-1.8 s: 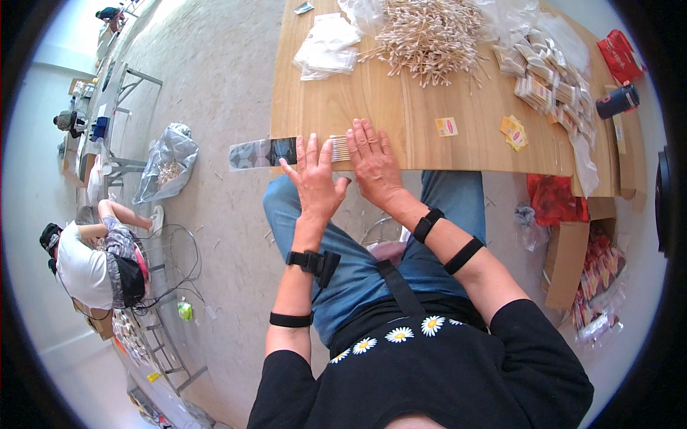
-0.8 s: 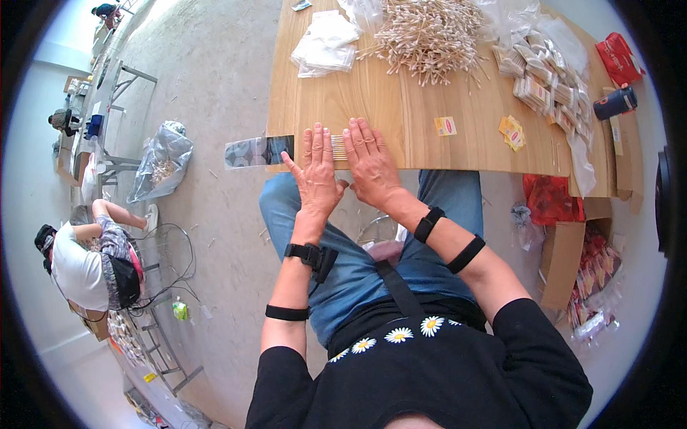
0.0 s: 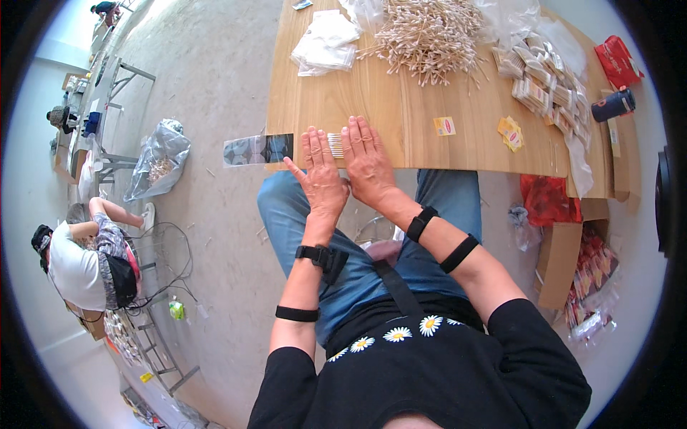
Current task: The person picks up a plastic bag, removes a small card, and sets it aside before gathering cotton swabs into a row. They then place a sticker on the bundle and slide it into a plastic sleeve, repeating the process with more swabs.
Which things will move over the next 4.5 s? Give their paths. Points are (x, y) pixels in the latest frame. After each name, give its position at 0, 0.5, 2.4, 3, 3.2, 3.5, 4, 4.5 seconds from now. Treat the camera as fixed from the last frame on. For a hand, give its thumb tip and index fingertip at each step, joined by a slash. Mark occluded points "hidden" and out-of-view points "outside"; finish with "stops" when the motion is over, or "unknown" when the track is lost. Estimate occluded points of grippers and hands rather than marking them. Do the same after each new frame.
small yellow label card: (444, 125) (444, 125) (350, 150) (347, 143) stops
right hand: (348, 171)/(346, 130) (356, 167)/(350, 128) (354, 148)/(355, 141) (361, 143)/(371, 128) (355, 178)/(355, 126) (358, 186)/(349, 129) stops

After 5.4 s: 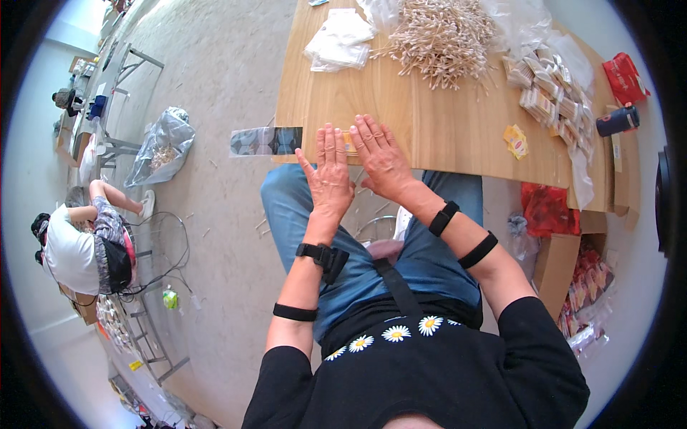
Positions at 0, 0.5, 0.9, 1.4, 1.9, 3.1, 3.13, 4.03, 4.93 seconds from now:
row of cotton swabs: (348, 145) (349, 145) (350, 144) (351, 144) (347, 142) (352, 143) (350, 143) (286, 139) (275, 139)
small yellow label card: (349, 143) (350, 143) (351, 142) (352, 142) (351, 140) (356, 142) (356, 142) (289, 138) hidden
clear plastic sleeve: (251, 142) (251, 142) (251, 142) (251, 142) hidden (269, 138) (270, 138) (246, 144) (257, 143)
right hand: (365, 180)/(354, 130) (369, 179)/(353, 131) (368, 176)/(355, 130) (360, 178)/(356, 127) (358, 176)/(354, 128) (356, 181)/(359, 126) (355, 181)/(359, 125) (301, 172)/(290, 123) (290, 167)/(282, 121)

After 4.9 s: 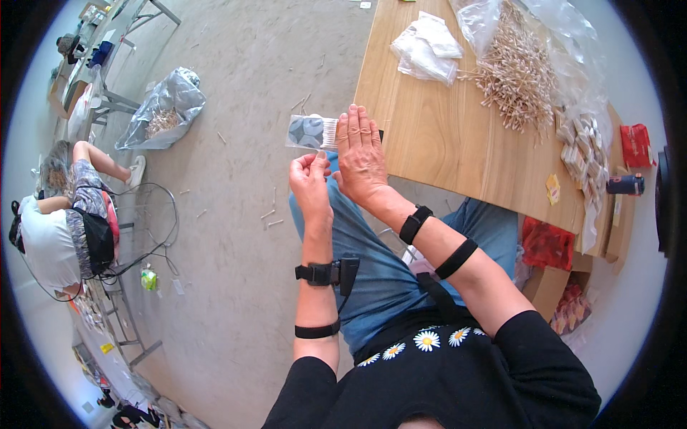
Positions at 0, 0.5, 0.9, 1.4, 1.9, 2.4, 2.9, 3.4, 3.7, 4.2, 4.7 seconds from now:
left hand: (320, 151)/(317, 157) (324, 125)/(328, 125) (316, 128)/(325, 130) (315, 127)/(324, 132) (319, 129)/(321, 127) (325, 131)/(323, 127) (331, 132)/(331, 125) (328, 136)/(323, 128) (314, 148)/(284, 139) (327, 147)/(320, 130) (330, 145)/(326, 129)
right hand: (338, 167)/(346, 115) (334, 152)/(341, 115) (336, 151)/(339, 119) (346, 151)/(344, 120) (346, 152)/(344, 124) (348, 151)/(345, 124) (342, 155)/(341, 119) (341, 160)/(340, 120) (344, 153)/(342, 121) (343, 152)/(343, 122) unknown

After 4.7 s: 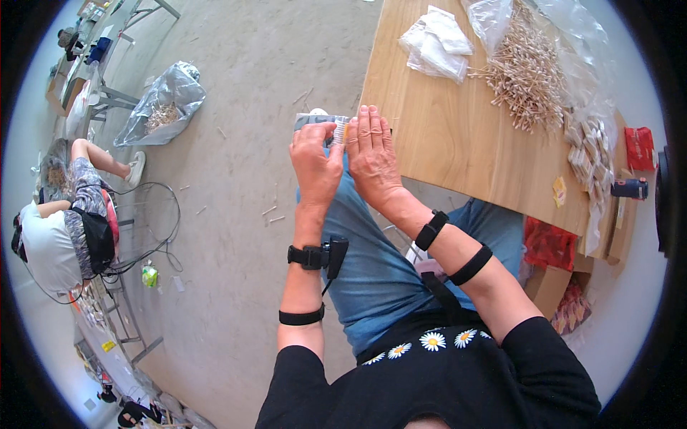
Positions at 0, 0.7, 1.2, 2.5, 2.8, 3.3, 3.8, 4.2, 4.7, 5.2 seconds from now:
left hand: (336, 142)/(332, 126) (339, 130)/(340, 119) (341, 125)/(339, 118) (323, 138)/(327, 145) (324, 118)/(327, 122) (335, 119)/(336, 118) (334, 120)/(335, 118) (334, 119)/(332, 119) (327, 118)/(331, 118) (341, 122)/(338, 120)

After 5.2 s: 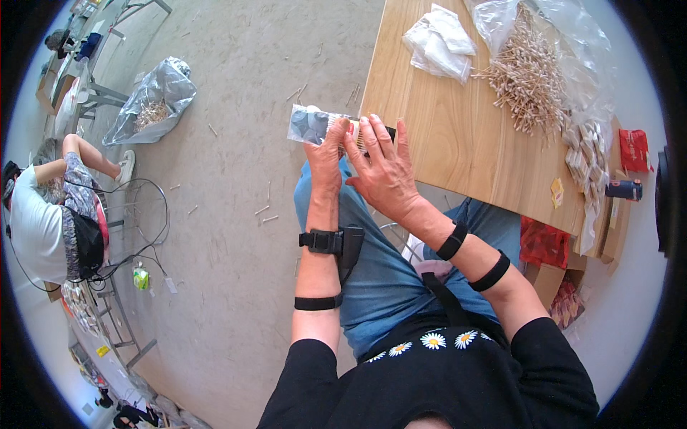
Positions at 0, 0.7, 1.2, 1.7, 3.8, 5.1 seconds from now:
row of cotton swabs: (352, 134) (347, 133) (346, 133) (348, 132) (341, 131) (337, 130)
left hand: (341, 120)/(338, 119) (326, 118)/(333, 119) (326, 120)/(331, 120) (333, 119)/(336, 118) (312, 116)/(316, 116) (307, 112)/(309, 112)
right hand: (351, 185)/(349, 133) (348, 181)/(344, 135) (351, 181)/(347, 135) (350, 180)/(346, 133) (351, 165)/(371, 117) (350, 165)/(370, 115)

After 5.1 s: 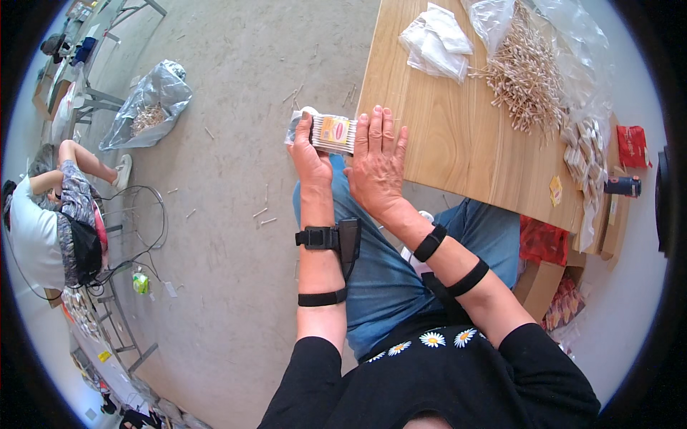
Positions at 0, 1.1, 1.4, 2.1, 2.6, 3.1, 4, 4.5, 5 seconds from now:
clear plastic sleeve: (312, 129) (314, 130) (315, 129) (331, 131) stops
small bunch of loose cotton swabs: hidden hidden hidden hidden hidden (498, 94) (477, 121) (478, 120) (463, 136)
left hand: (304, 114)/(305, 114) (307, 115)/(309, 115) (304, 115)/(310, 117) (354, 176)/(348, 175) (436, 196)/(430, 180) (428, 203)/(431, 172) stops

